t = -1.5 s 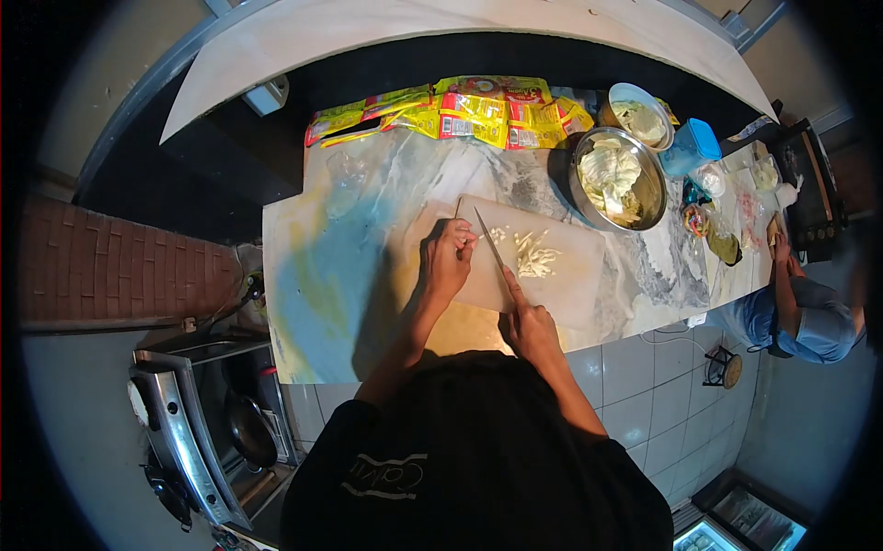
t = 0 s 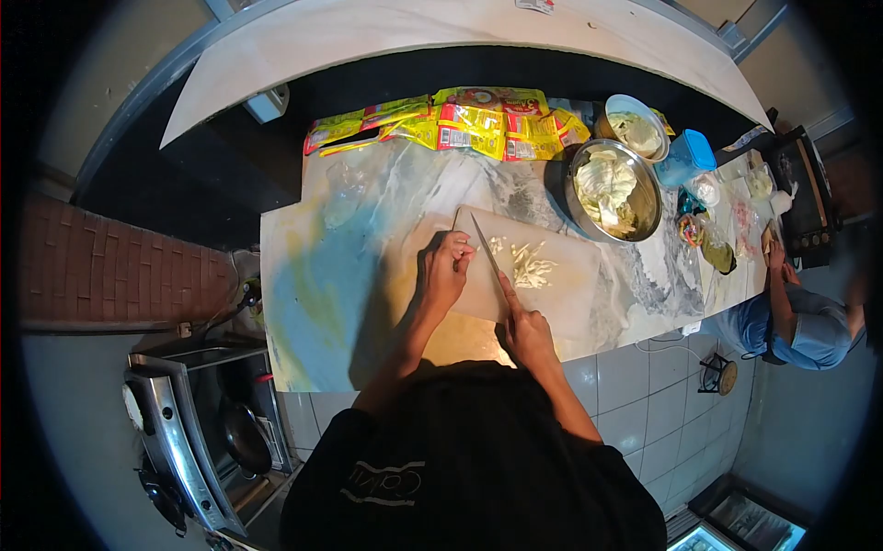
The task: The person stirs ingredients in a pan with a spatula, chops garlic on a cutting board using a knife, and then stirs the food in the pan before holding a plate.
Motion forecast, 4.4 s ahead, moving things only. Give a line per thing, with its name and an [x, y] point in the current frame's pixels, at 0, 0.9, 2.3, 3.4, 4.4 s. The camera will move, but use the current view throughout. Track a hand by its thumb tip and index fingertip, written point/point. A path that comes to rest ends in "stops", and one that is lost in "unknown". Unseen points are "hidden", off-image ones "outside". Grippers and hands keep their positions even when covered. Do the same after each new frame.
kitchen knife: [495, 266] [493, 267] [525, 276] [524, 296] [570, 288]
left hand: [470, 255]/[466, 237] [472, 250]/[468, 235] [477, 251]/[483, 235] [484, 270]/[491, 236] [503, 252]/[505, 240]
right hand: [508, 322]/[509, 274] [508, 321]/[506, 273] [541, 327]/[539, 282] [544, 339]/[555, 293] [565, 322]/[572, 308]

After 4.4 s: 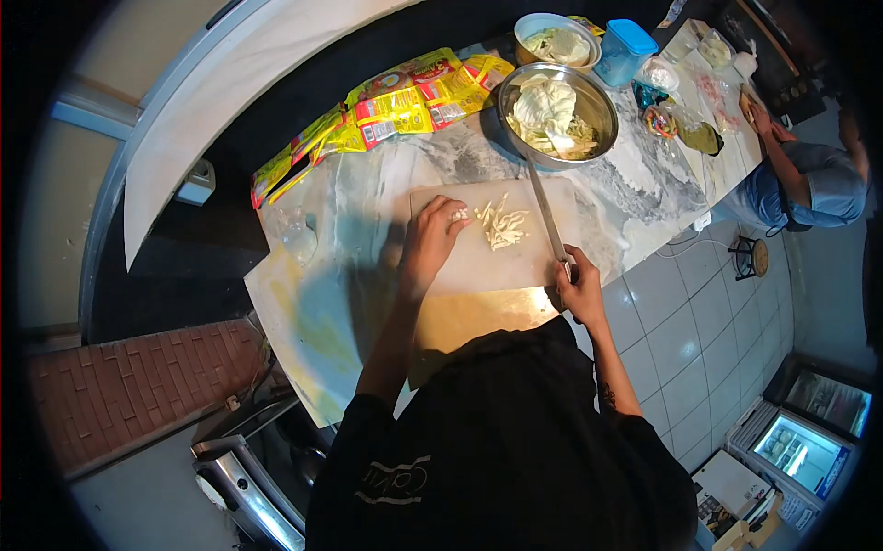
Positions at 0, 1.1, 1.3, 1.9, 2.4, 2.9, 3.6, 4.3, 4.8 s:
kitchen knife: [552, 229] [551, 210] [548, 205] [539, 197] [557, 217] [557, 217] hidden hidden hidden
left hand: [465, 221]/[462, 209] [457, 225]/[451, 217] [455, 228]/[453, 219] [451, 242]/[449, 235] [412, 296]/[410, 298] [329, 474]/[336, 464] outside outside outside
right hand: [557, 267]/[559, 249] [573, 248]/[576, 228] [572, 247]/[571, 223] [564, 240]/[565, 218] [474, 256]/[471, 247] [344, 443]/[335, 441] [329, 547]/[325, 550] outside/[243, 546] outside

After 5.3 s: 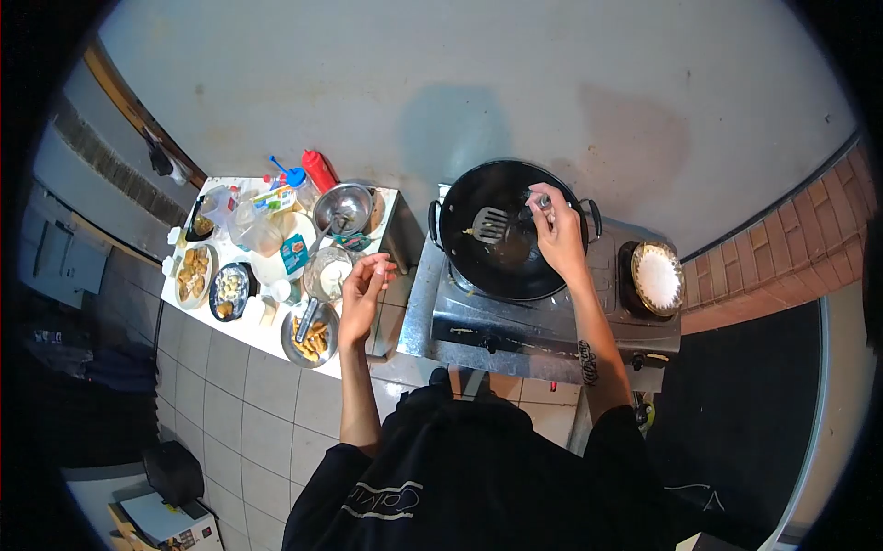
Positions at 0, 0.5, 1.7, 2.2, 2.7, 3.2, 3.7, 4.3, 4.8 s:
slotted metal spatula: [516, 215] [543, 229] [540, 250] [538, 236] [536, 232] [599, 222] [563, 237] [614, 238] [583, 267]
black two-handled wok: [512, 229] [512, 229] [513, 228] [511, 227] [517, 230] [536, 231] [553, 232] [534, 230] [519, 231]
left hand: [383, 265]/[387, 257] [381, 249]/[388, 242] [428, 221]/[422, 217] [432, 221]/[425, 217] [436, 225]/[424, 216] [457, 244]/[435, 236] [454, 270]/[429, 264] [431, 230]/[417, 220] [432, 214]/[418, 218]
right hand: [536, 205]/[537, 186] [567, 217]/[572, 206] [563, 253]/[571, 242] [560, 228]/[573, 213] [552, 215]/[554, 217] [615, 212]/[611, 217] [575, 226]/[574, 228] [627, 234]/[626, 234] [607, 273]/[604, 273]

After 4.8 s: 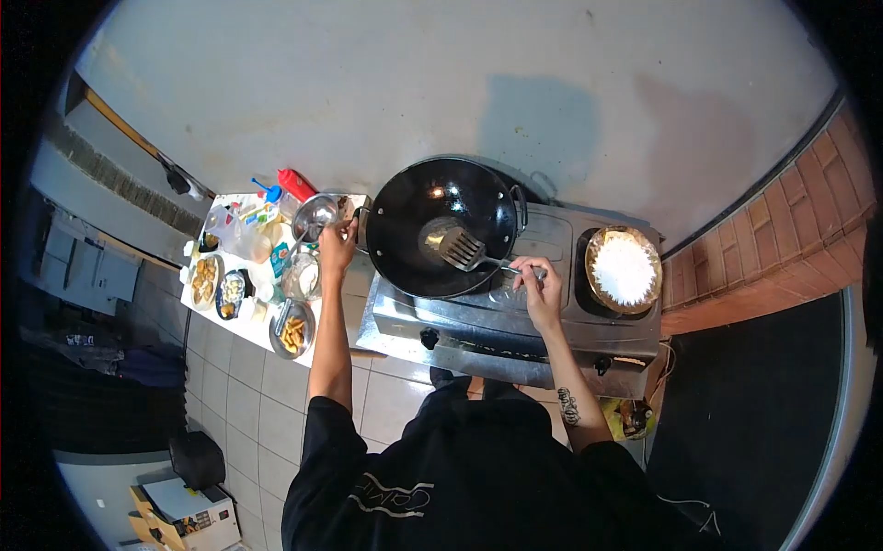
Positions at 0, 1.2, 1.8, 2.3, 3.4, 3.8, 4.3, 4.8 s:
slotted metal spatula: [494, 262] [470, 280] [470, 280] [470, 280] hidden hidden hidden hidden
left hand: [356, 220]/[349, 225] [369, 332]/[371, 323] [346, 420]/[354, 413] outside outside outside outside outside
right hand: [524, 266]/[521, 267] [458, 348]/[463, 356] [387, 439]/[387, 441] outside outside outside outside outside

